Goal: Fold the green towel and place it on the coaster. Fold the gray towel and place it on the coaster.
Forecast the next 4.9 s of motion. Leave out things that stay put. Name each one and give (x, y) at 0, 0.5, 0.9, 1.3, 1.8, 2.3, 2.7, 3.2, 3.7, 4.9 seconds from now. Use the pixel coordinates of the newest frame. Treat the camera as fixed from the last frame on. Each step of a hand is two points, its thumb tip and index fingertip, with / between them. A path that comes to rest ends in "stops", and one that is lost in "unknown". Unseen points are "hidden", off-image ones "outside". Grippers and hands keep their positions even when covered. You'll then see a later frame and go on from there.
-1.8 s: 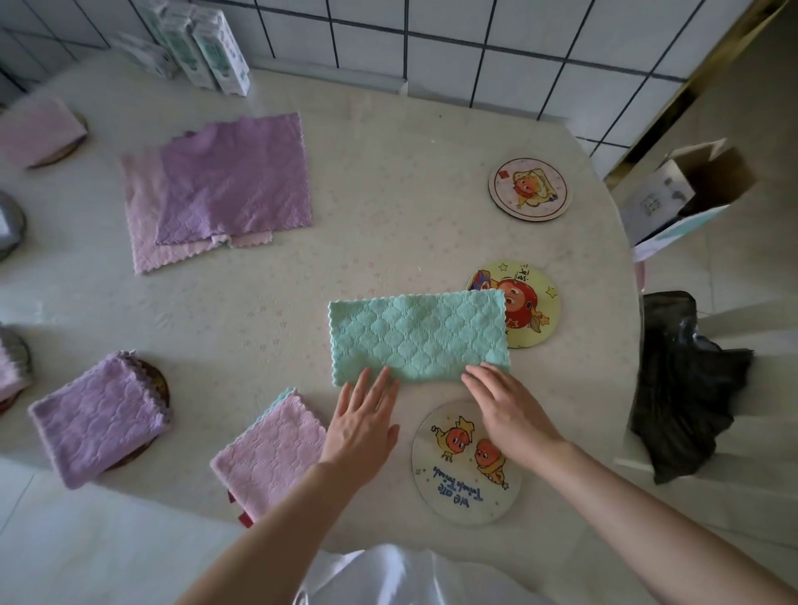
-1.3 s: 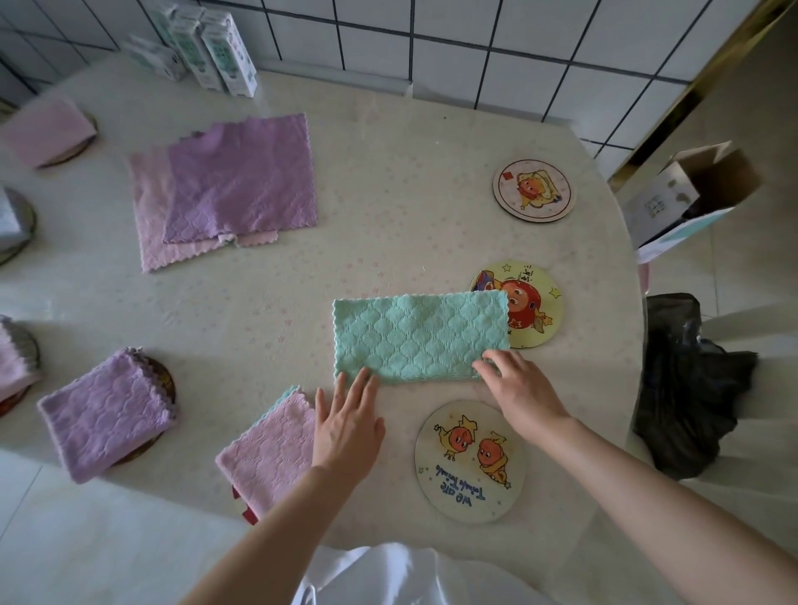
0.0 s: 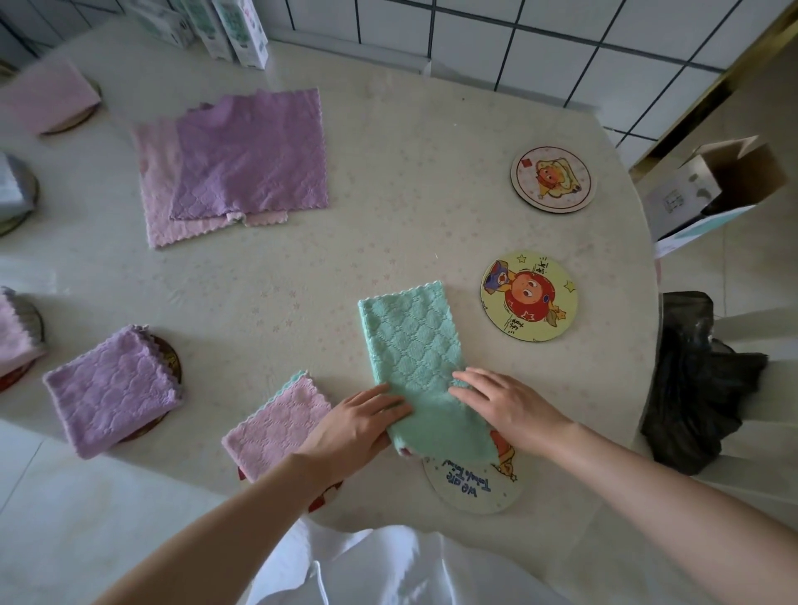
green towel with pink underside: (424, 372) (414, 333) (411, 329) (410, 331) (406, 329) (408, 333) (420, 348) (477, 443) (479, 457) (479, 435)
left hand: (400, 428)/(409, 406) (381, 331)/(379, 353) (379, 324)/(381, 342) (375, 323)/(374, 344) (396, 361)/(393, 317) (359, 329)/(350, 317) (387, 338)/(383, 350) (438, 447)/(433, 444) (427, 435)/(419, 433) (253, 223)/(262, 216)
right hand: (508, 401)/(454, 381) (447, 341)/(462, 354) (447, 329)/(460, 339) (446, 327)/(462, 336) (436, 351)/(430, 316) (451, 346)/(473, 312) (455, 344)/(464, 350) (515, 431)/(528, 446) (520, 443)/(528, 432) (324, 198)/(319, 200)

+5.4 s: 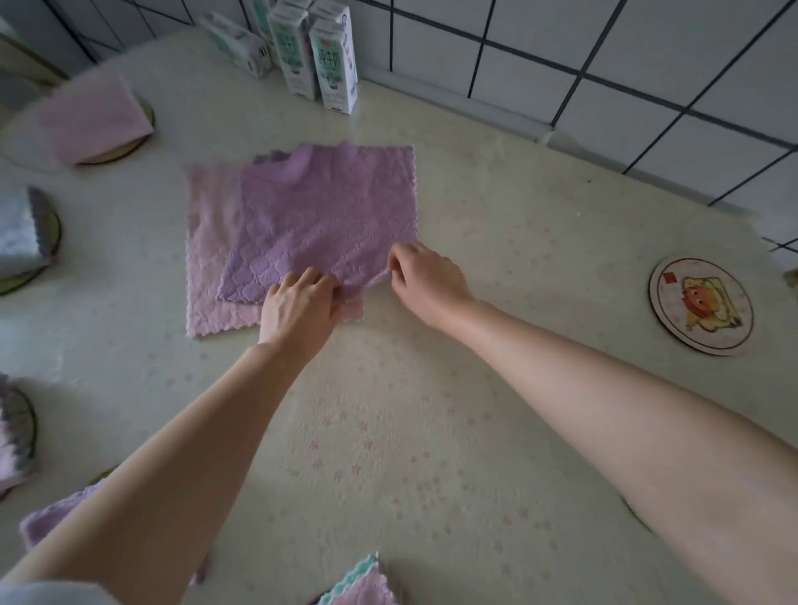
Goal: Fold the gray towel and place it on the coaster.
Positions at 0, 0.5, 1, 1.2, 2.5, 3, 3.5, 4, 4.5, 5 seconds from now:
gray and purple towel: (324, 218) (310, 162) (497, 197) (594, 308) (597, 512) (571, 479) (561, 469) (586, 488) (580, 490) (578, 473)
left hand: (339, 300)/(331, 290) (233, 191)/(246, 192) (359, 202)/(378, 178) (454, 320)/(469, 295) (471, 502)/(481, 514) (451, 449)/(455, 462) (442, 433)/(443, 458) (562, 564)/(564, 509) outside/(495, 547) (503, 558)/(476, 494)
right hand: (398, 266)/(396, 266) (395, 111)/(390, 111) (668, 186)/(641, 138) (768, 330)/(754, 293) (708, 489)/(702, 475) (671, 420)/(671, 422) (658, 406)/(658, 411) (650, 529)/(615, 489) (705, 566)/(650, 520) (697, 544)/(651, 508)

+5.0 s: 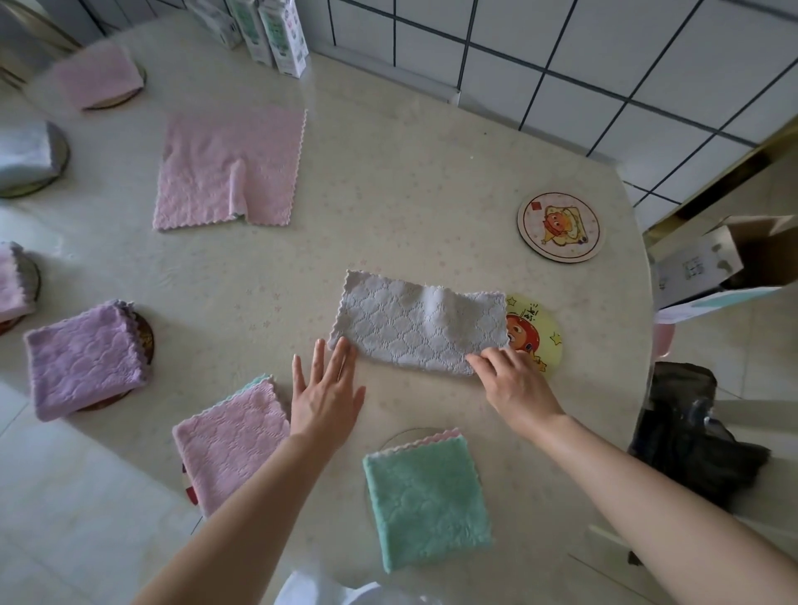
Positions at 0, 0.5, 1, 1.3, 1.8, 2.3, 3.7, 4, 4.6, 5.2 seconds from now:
gray and purple towel: (420, 324) (420, 318) (414, 386) (415, 394) (405, 348) (402, 350) (400, 360) (420, 352) (513, 341) (510, 340)
left hand: (362, 385)/(349, 341) (386, 386)/(387, 330) (403, 443)/(417, 410) (384, 443)/(407, 412) (378, 350)/(373, 368) (372, 350)/(373, 362) (357, 338)/(354, 317) (380, 340)/(375, 316) (466, 316)/(467, 310) (435, 300)/(431, 291)
right hand: (510, 384)/(483, 361) (479, 383)/(463, 377) (456, 403)/(424, 384) (502, 422)/(438, 399) (432, 340)/(455, 356) (433, 329)/(450, 345) (437, 380)/(450, 381) (465, 367)/(473, 361) (561, 351)/(566, 347) (553, 329)/(556, 310)

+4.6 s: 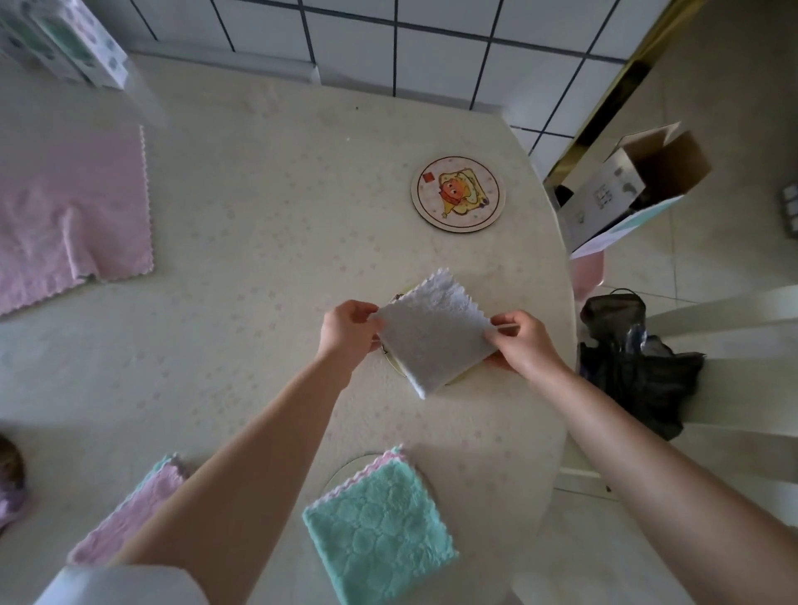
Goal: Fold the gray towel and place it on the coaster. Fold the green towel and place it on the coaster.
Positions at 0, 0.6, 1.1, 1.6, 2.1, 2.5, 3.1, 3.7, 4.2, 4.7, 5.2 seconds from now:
gray and purple towel: (435, 332) (429, 334) (420, 341) stops
pink and green towel: (69, 218) (69, 218) (69, 218) (61, 218) (70, 216) (75, 207) (197, 248) (279, 383) (276, 357) (287, 341) (286, 336)
left hand: (378, 322)/(378, 314) (338, 315)/(332, 305) (147, 334)/(144, 316) (41, 322)/(43, 281) (24, 308)/(28, 297) (8, 300)/(21, 291) (94, 339)/(114, 319) (198, 512)/(217, 494) (165, 409)/(166, 402) (162, 344)/(167, 349) (155, 330)/(159, 338)
right hand: (484, 330)/(489, 324) (468, 312)/(468, 290) (287, 283)/(283, 270) (142, 282)/(136, 268) (139, 256)/(132, 255) (118, 190)/(123, 192) (301, 251)/(285, 244) (408, 416)/(386, 412) (353, 320)/(354, 321) (344, 275)/(344, 278) (337, 265)/(349, 275)

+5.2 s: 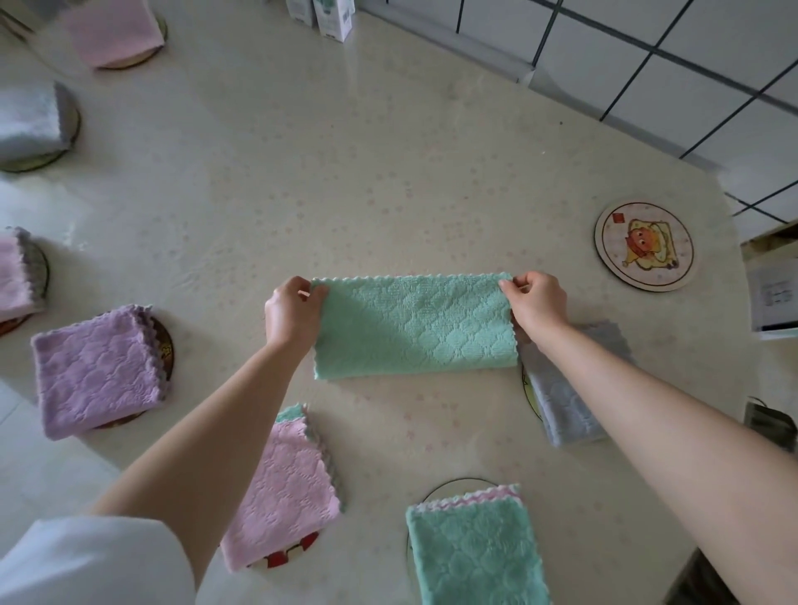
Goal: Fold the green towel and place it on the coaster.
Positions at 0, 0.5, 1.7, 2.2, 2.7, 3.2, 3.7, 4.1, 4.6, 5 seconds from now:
pink and green towel: (414, 326) (412, 324) (404, 319) (406, 377) (411, 394) (393, 345) (396, 347) (394, 348) (393, 349) (401, 345)
left hand: (318, 281)/(315, 289) (403, 395)/(409, 353) (396, 394)/(381, 336) (399, 454)/(405, 421) (387, 456)/(397, 425) (356, 350)/(361, 365) (361, 357)/(357, 377) (366, 370)/(359, 329) (352, 367)/(328, 329) (370, 367)/(356, 363)
right hand: (503, 279)/(509, 291) (469, 368)/(447, 340) (477, 394)/(459, 388) (437, 453)/(430, 433) (511, 431)/(451, 413) (426, 341)/(452, 349) (431, 347)/(453, 353) (425, 350)/(437, 319) (442, 374)/(459, 338) (442, 360)/(454, 363)

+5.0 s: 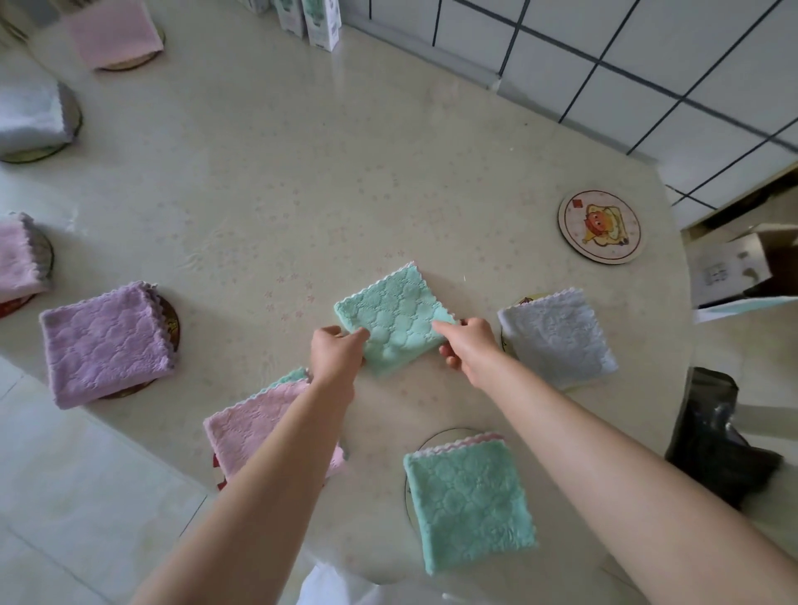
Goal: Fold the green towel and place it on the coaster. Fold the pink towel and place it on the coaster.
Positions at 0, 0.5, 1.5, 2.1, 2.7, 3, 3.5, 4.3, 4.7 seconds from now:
gray and purple towel: (556, 338) (556, 338) (556, 338) (556, 338) (556, 338) (556, 338) (556, 340) (560, 338) (576, 343)
pink and green towel: (393, 317) (461, 296) (596, 227) (596, 230) (590, 229) (608, 225) stops
left hand: (367, 332)/(353, 331) (440, 290)/(434, 288) (569, 212)/(573, 214) (598, 241)/(588, 239) (565, 256)/(564, 252) (533, 296)/(527, 284) (535, 368)/(520, 353) (553, 379)/(538, 371) (512, 416)/(509, 402)
right hand: (432, 323)/(441, 329) (508, 314)/(508, 293) (651, 235)/(643, 234) (637, 206)/(632, 203) (646, 199)/(644, 185) (619, 267)/(613, 253) (587, 318)/(588, 308) (586, 314)/(577, 300) (580, 364)/(564, 350)

